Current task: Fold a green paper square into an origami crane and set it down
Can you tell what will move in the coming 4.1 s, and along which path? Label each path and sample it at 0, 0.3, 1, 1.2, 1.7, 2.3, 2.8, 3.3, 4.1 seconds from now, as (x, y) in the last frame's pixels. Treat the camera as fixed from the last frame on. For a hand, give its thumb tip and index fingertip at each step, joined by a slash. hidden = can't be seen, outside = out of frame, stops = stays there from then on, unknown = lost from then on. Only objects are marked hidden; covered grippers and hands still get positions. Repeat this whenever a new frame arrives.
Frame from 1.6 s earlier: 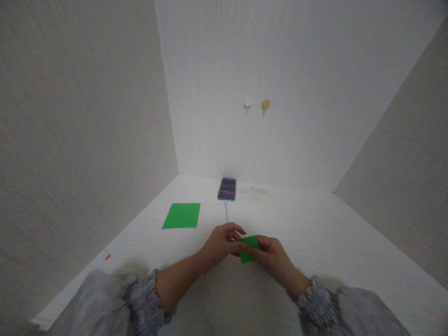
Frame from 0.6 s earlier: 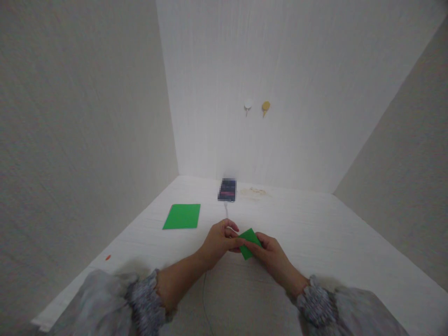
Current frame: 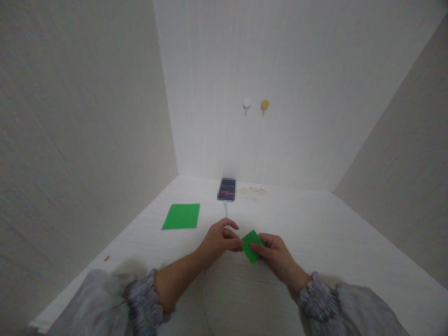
folded green origami paper: (253, 245) (250, 247) (250, 256) stops
left hand: (244, 241)/(236, 230) (245, 245)/(236, 229) (243, 252)/(236, 236) (243, 253)/(240, 245) (242, 262)/(249, 256) (246, 277)/(248, 259) (247, 264)/(244, 261) (250, 259)/(249, 259) (247, 257)/(247, 260)
right hand: (250, 244)/(250, 249) (250, 245)/(253, 252) (249, 243)/(250, 235) (249, 249)/(248, 239) (254, 259)/(245, 256) (255, 274)/(253, 266) (253, 265)/(252, 266) (254, 263)/(252, 264) (260, 262)/(260, 264)

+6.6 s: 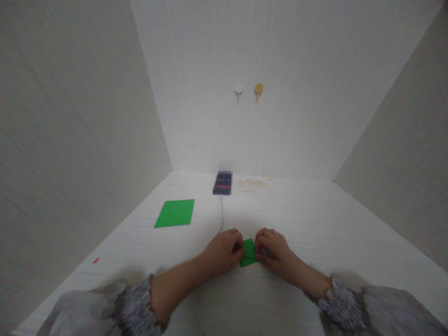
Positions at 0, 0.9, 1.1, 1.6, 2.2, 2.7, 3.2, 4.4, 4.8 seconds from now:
left hand: (240, 251)/(240, 253) (240, 248)/(241, 251) (240, 249)/(241, 251) (240, 249)/(242, 250) (252, 257)/(248, 252) (253, 258)/(248, 237) (237, 254)/(247, 230) (237, 255)/(242, 237) (236, 254)/(241, 241)
right hand: (256, 256)/(257, 253) (257, 255)/(256, 253) (257, 255)/(256, 252) (257, 254)/(256, 253) (256, 254)/(256, 254) (257, 256)/(256, 253) (258, 256)/(258, 254) (260, 265)/(251, 265) (266, 267)/(256, 267)

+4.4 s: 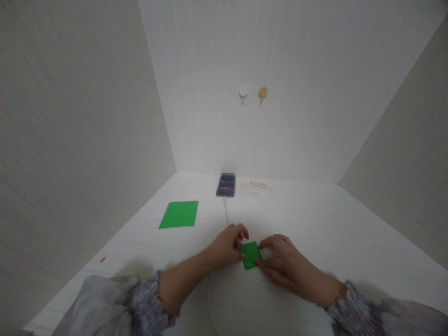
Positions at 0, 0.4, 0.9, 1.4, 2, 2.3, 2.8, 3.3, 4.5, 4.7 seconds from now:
folded green origami paper: (251, 255) (251, 255) (252, 256) (254, 258) (255, 266) (256, 266) stops
left hand: (242, 258)/(247, 240) (241, 257)/(246, 244) (244, 258)/(248, 246) (246, 251)/(255, 254) (252, 262)/(263, 266) (252, 265)/(267, 272) (254, 269)/(267, 275) (254, 269)/(267, 275) (251, 277)/(266, 272) (251, 277)/(267, 273)
right hand: (266, 269)/(257, 268) (272, 271)/(261, 271) (259, 253)/(253, 238) (260, 256)/(256, 251) (262, 284)/(258, 279) (265, 281)/(260, 279) (265, 282)/(259, 278) (265, 281)/(261, 278) (266, 267)/(265, 274) (264, 262)/(265, 269)

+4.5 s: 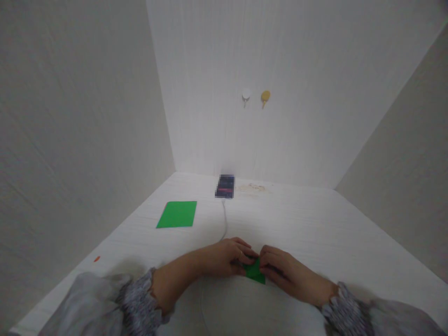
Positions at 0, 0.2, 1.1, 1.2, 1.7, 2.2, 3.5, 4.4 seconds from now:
left hand: (247, 280)/(263, 275) (248, 280)/(263, 276) (255, 283)/(262, 276) (256, 283)/(263, 276) (256, 278)/(260, 275) (256, 273)/(257, 274) (255, 276)/(256, 275) (255, 285)/(257, 273)
right hand: (263, 269)/(262, 277) (261, 264)/(262, 272) (259, 262)/(255, 265) (259, 261)/(256, 265) (259, 261)/(257, 265) (259, 260)/(258, 266) (261, 267)/(258, 273) (259, 266)/(262, 276)

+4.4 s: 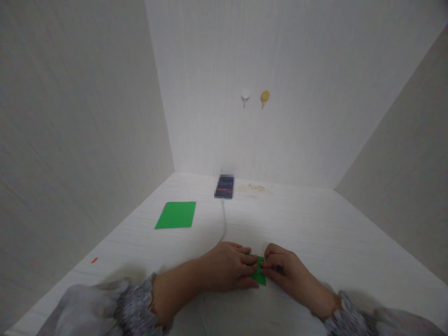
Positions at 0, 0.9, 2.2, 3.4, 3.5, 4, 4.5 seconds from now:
right hand: (260, 268)/(263, 278) (263, 270)/(264, 281) (270, 279)/(264, 287) unknown

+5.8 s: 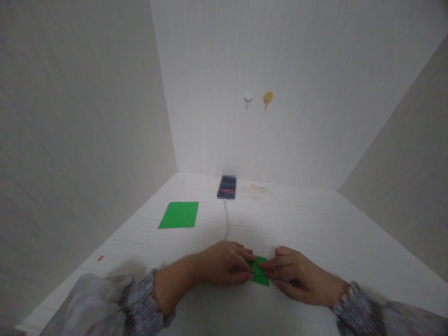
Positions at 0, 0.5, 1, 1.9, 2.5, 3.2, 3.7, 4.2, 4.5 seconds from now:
left hand: (249, 279)/(257, 280) (242, 298)/(263, 282) (241, 307)/(254, 285) (250, 298)/(259, 285) (243, 296)/(255, 287) stops
right hand: (277, 282)/(263, 282) (278, 282)/(263, 281) (276, 279)/(262, 276) (275, 288)/(257, 279) (278, 282)/(265, 282) (268, 273)/(251, 260) (276, 283)/(254, 267) (279, 295)/(252, 281) (283, 288)/(265, 280)

